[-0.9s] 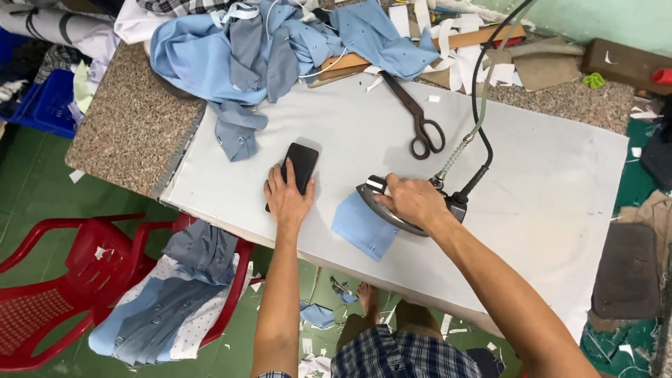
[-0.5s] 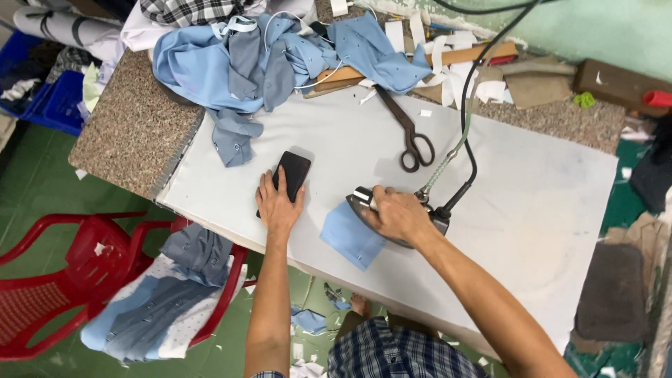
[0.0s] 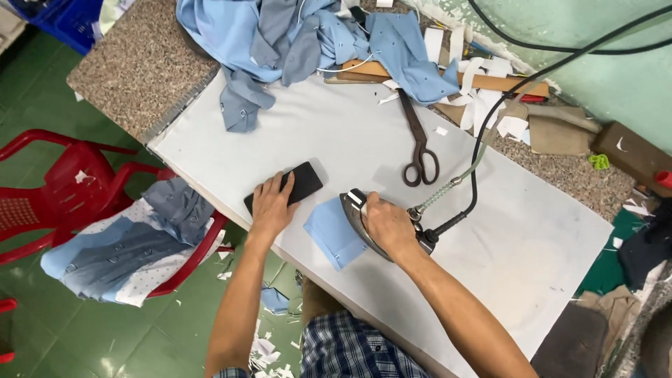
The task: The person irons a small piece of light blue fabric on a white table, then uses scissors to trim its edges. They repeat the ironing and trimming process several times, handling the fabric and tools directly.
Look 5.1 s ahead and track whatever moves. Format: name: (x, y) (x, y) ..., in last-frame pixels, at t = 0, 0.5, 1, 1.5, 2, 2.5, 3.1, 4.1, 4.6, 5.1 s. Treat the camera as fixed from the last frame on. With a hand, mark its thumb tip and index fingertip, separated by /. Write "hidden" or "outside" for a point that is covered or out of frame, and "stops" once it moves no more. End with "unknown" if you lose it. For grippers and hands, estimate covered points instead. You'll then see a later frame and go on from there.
steam iron: (384, 228) (382, 225) (429, 274) (470, 265) stops
black rectangular block: (284, 189) (299, 177) (352, 207) (359, 215) (357, 212) (334, 183) (302, 125) stops
large dark tailor's scissors: (418, 138) (418, 138) (418, 138) (418, 138) (420, 138) (411, 181) (401, 292) (373, 282) (370, 269) (373, 274)
small light blue fabric pocket piece: (335, 232) (335, 232) (335, 232) (335, 232) (335, 232) (335, 232) (338, 220) (328, 201) stops
left hand: (297, 203)/(292, 174) (300, 198)/(321, 166) (343, 225)/(375, 207) (345, 228)/(379, 214) (349, 228)/(379, 213) (327, 197)/(356, 183) (331, 206)/(322, 200) (351, 248)/(348, 221) (352, 247)/(347, 221) (352, 247)/(340, 219)
right hand: (365, 218)/(374, 212) (365, 217)/(374, 211) (408, 273)/(420, 267) (468, 295)/(478, 268) (413, 175)/(419, 155) (395, 210)/(420, 195) (409, 345)/(404, 325) (379, 317)/(374, 319) (381, 300)/(373, 307) (385, 307)/(375, 315)

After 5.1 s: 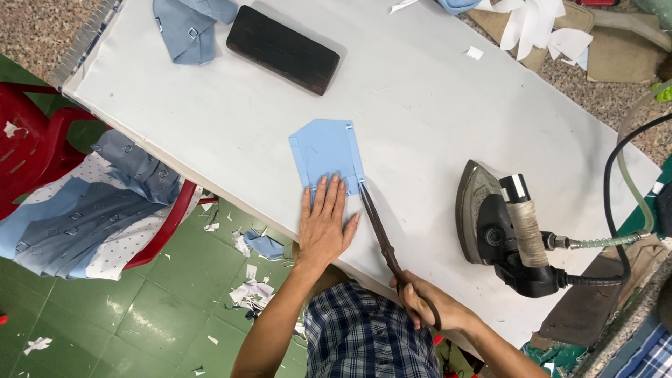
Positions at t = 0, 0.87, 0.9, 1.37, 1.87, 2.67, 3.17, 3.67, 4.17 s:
steam iron: (507, 232) (507, 232) (507, 232) (507, 232) (507, 232) (507, 232) (507, 232) (507, 232) (488, 247)
large dark tailor's scissors: (388, 252) (380, 233) (379, 232) (404, 206) (416, 178) (438, 161) (420, 94) stops
small light blue fabric pocket piece: (326, 156) (325, 158) (325, 158) (329, 161) (156, 235) (364, 182) (360, 208) stops
left hand: (359, 214)/(342, 180) (359, 215)/(342, 180) (359, 215)/(341, 180) (362, 234)/(350, 210) (150, 250)/(156, 241) (356, 226)/(348, 201) (329, 210)/(315, 184) (306, 193)/(298, 164) (300, 156)/(300, 146)
right hand: (402, 286)/(387, 289) (387, 268)/(381, 272) (387, 267)/(380, 271) (396, 244)/(392, 235) (400, 200)/(394, 215) (408, 193)/(438, 182) (409, 146)/(415, 126) (473, 236)/(488, 229) (474, 229)/(494, 229)

